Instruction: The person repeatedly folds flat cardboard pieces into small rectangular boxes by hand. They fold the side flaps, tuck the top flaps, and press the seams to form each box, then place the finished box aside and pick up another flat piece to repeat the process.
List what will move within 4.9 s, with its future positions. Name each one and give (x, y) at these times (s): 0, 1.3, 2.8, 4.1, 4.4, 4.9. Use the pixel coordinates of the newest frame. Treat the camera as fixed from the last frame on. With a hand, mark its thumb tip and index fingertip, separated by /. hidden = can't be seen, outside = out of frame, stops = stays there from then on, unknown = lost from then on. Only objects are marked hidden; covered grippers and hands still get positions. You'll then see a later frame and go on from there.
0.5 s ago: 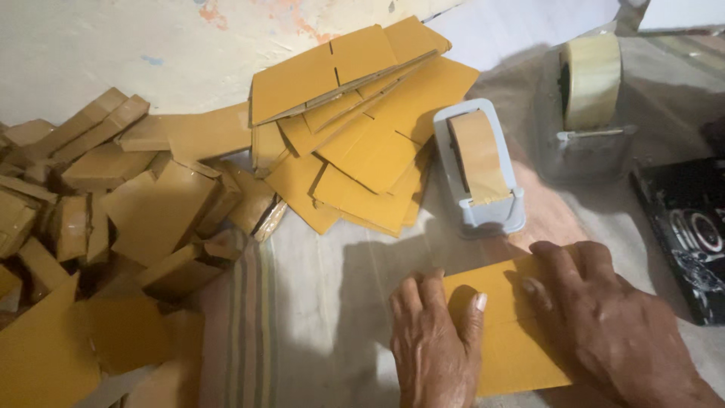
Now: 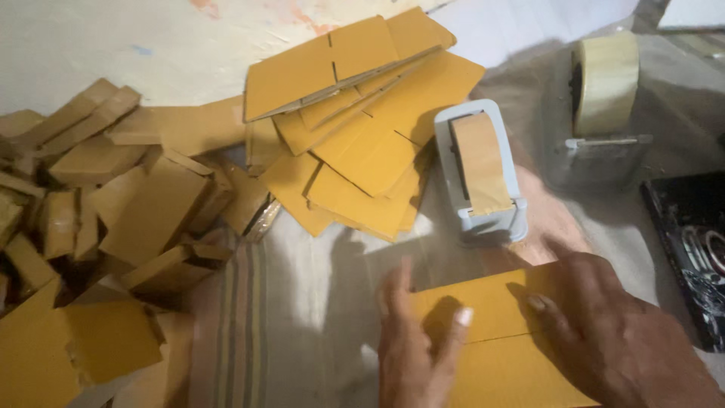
yellow cardboard box: (504, 340) (506, 328) (496, 327) (512, 336) (502, 329) (504, 328)
left hand: (460, 313)/(403, 267) (452, 342)/(379, 290) (549, 304)/(512, 253) (470, 278)/(461, 285) (456, 293)/(443, 276) (513, 396)/(476, 316)
right hand: (546, 311)/(565, 254) (582, 336)/(607, 267) (551, 300)/(558, 241) (482, 281)/(503, 282) (511, 278)/(523, 236) (507, 388)/(511, 298)

